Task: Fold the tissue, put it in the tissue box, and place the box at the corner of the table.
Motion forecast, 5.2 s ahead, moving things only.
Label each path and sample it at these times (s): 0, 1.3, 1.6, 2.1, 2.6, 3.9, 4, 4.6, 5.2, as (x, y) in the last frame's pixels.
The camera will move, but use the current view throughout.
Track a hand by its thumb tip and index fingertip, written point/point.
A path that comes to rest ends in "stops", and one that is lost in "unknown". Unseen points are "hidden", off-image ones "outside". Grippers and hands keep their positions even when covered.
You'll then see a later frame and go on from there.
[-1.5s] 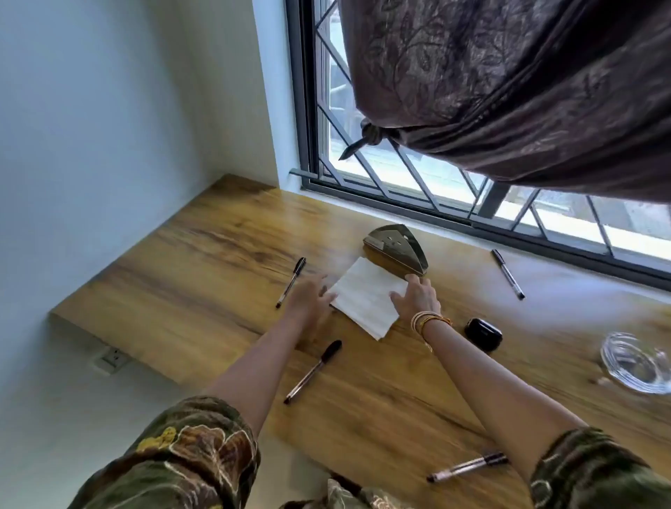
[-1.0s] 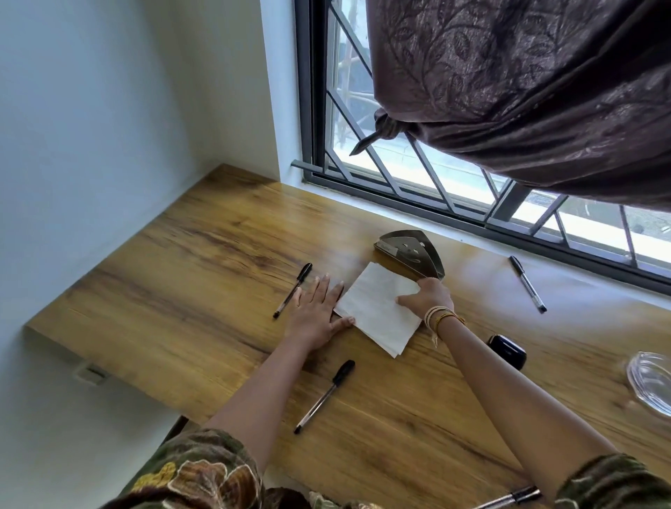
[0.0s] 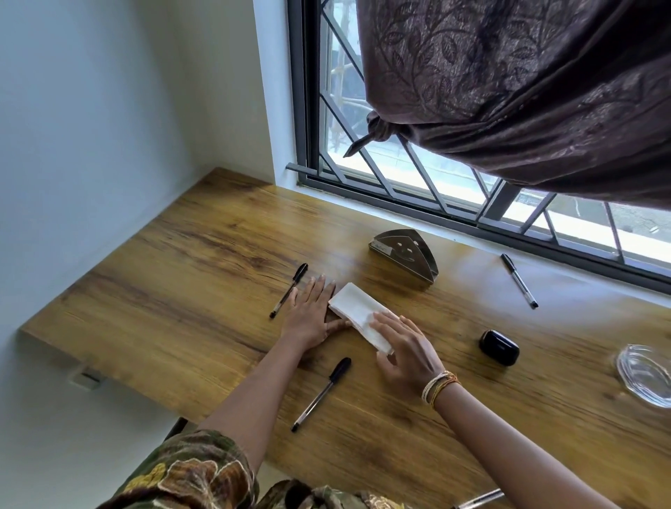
white paper tissue: (363, 316) (370, 319) (370, 319) (363, 316) (357, 306) (413, 268) (413, 269) (412, 275) (365, 271)
metal tissue holder: (405, 254) (403, 253) (408, 276) (415, 281) (415, 281) (415, 281) (415, 281) (416, 282) (370, 287)
left hand: (350, 320)/(330, 278) (350, 326)/(330, 279) (350, 327)/(331, 280) (350, 326)/(333, 283) (358, 328)/(338, 274) (388, 273)/(385, 265) (388, 275)/(383, 267) (387, 284)/(386, 271) (336, 298)/(339, 281)
right hand: (379, 347)/(373, 318) (415, 264)/(421, 255) (427, 289)/(429, 279) (378, 323)/(382, 301) (385, 322)/(379, 321) (444, 283)/(443, 269) (448, 286)/(446, 270) (436, 301)/(445, 288) (396, 305)/(401, 292)

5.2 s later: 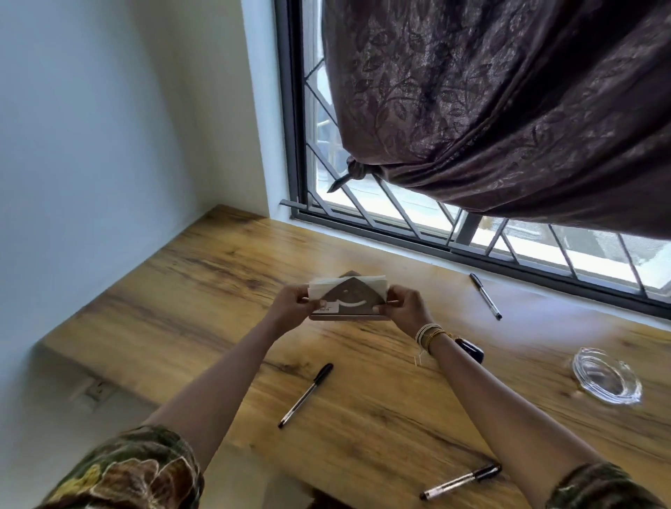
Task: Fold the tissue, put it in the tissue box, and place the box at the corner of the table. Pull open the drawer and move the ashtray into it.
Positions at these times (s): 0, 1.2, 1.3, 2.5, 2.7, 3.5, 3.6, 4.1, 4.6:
white paper tissue: (347, 287) (192, 217) (198, 213) (204, 212) stops
metal tissue holder: (350, 298) (199, 223) (204, 217) (209, 216) stops
left hand: (320, 306)/(323, 293) (180, 230)/(175, 235) (185, 225)/(181, 230) (210, 230)/(186, 224) (216, 243)/(198, 236) (235, 379)/(232, 351) (234, 395)/(233, 363) (237, 508)/(240, 437) outside/(330, 473)
right hand: (373, 313)/(377, 303) (229, 248)/(236, 239) (232, 253)/(238, 243) (231, 255)/(241, 239) (234, 261)/(241, 255) (271, 355)/(273, 333) (278, 367)/(280, 346) (285, 506)/(296, 462) outside

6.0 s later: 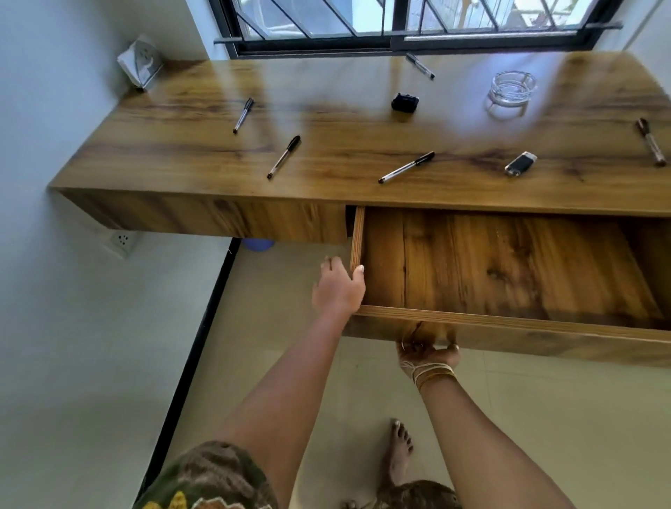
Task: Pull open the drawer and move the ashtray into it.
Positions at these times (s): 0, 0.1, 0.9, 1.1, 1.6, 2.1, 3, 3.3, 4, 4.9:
wooden drawer: (514, 281) (521, 296) (536, 333) (546, 331) (489, 315) stops
small black and silver lighter: (520, 164) (520, 164) (520, 164) (520, 164) (520, 164) (520, 164) (520, 164) (520, 164) hidden (429, 188)
left hand: (359, 269)/(337, 258) (357, 288)/(345, 280) (347, 386)/(344, 399) (329, 405)/(330, 417) (276, 426)/(280, 400) (214, 299)/(210, 283) (253, 168)/(252, 169) (282, 153)/(282, 144) (371, 152)/(373, 135) (364, 160)/(367, 143)
right hand: (450, 332)/(420, 323) (451, 352)/(421, 341) (468, 454)/(424, 437) (440, 465)/(414, 454) (326, 418)/(314, 423) (275, 295)/(268, 295) (300, 170)/(299, 173) (311, 161)/(312, 168) (479, 154)/(496, 153) (423, 191)/(434, 181)

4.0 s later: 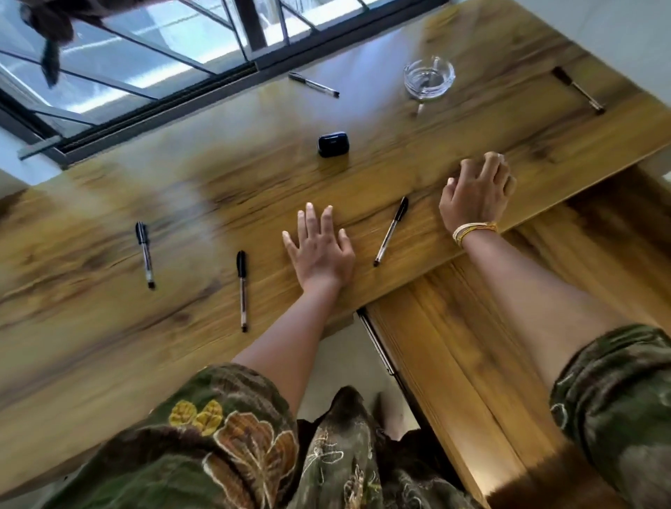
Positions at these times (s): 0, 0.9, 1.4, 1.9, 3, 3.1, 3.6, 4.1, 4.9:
small black and silver lighter: hidden (434, 250) (428, 320) (423, 318) (423, 318) (423, 318) (423, 318) (423, 318) hidden
clear glass ashtray: (429, 78) (429, 78) (429, 78) (429, 78) (429, 78) (429, 78) (427, 75) (396, 82) (112, 227)
left hand: (343, 233)/(329, 208) (343, 249)/(330, 223) (345, 262)/(333, 233) (345, 262)/(332, 232) (311, 214)/(299, 188) (314, 190)/(300, 168) (311, 154)/(297, 133) (308, 157)/(297, 136) (100, 240)/(102, 232)
right hand: (457, 182)/(470, 172) (433, 259)/(437, 241) (425, 331)/(441, 316) (446, 308)/(450, 311) (371, 148)/(382, 145) (382, 122)/(406, 117) (433, 80)/(428, 104) (408, 99)/(411, 97) (141, 222)/(130, 202)

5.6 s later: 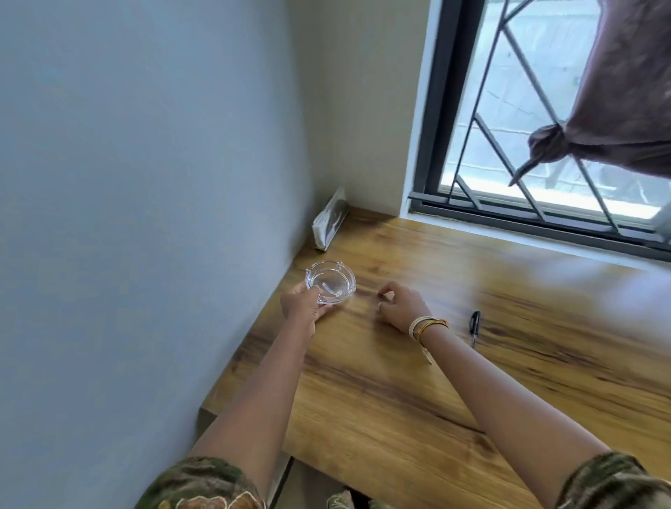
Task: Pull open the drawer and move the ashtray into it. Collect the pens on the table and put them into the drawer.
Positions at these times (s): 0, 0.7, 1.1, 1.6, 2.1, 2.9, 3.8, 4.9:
clear glass ashtray: (330, 282) (373, 231) stops
clear pen with black cap: (474, 334) (474, 334) (474, 334) (474, 334) (474, 348) (515, 443) outside (656, 469)
clear pen with black cap: (598, 503) (598, 503) (598, 503) (598, 503) (598, 503) outside outside outside
clear pen with black cap: outside outside outside outside outside outside outside (664, 461)
left hand: (325, 294)/(312, 283) (362, 237)/(355, 234) (361, 235)/(358, 230) (379, 256)/(372, 249) (424, 313)/(427, 304) (528, 432)/(516, 432) outside/(630, 505) outside/(657, 448)
right hand: (383, 302)/(381, 297) (388, 233)/(389, 234) (388, 228)/(392, 225) (425, 259)/(420, 255) (468, 350)/(487, 349) (561, 456)/(585, 451) outside outside

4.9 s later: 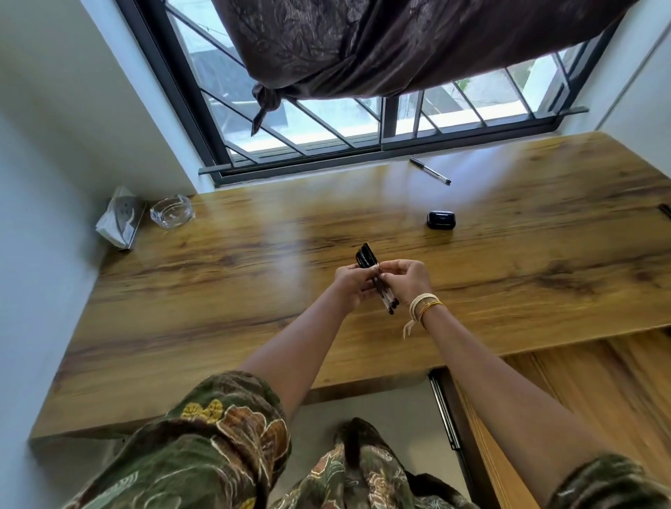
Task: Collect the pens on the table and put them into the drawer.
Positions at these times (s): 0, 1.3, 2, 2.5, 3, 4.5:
clear pen with black cap: (375, 281) (343, 205) (355, 217) (383, 231) (416, 241) (497, 251)
clear pen with black cap: (379, 279) (345, 204) (357, 216) (387, 230) (421, 241) (500, 253)
clear pen with black cap: (382, 275) (349, 205) (362, 216) (393, 232) (425, 244) (501, 256)
clear pen with black cap: (430, 171) (410, 167) (366, 215) (396, 230) (429, 242) (507, 257)
clear pen with black cap: (665, 212) (665, 212) (665, 212) (665, 212) (665, 212) (632, 214)
left hand: (381, 272)/(377, 270) (349, 198)/(345, 199) (365, 206)/(363, 208) (395, 222)/(394, 225) (426, 233)/(424, 234) (515, 248)/(502, 245)
right hand: (383, 277)/(381, 268) (414, 176)/(414, 173) (368, 224)/(363, 213) (401, 228)/(401, 226) (466, 232)/(460, 230) (615, 233)/(613, 230)

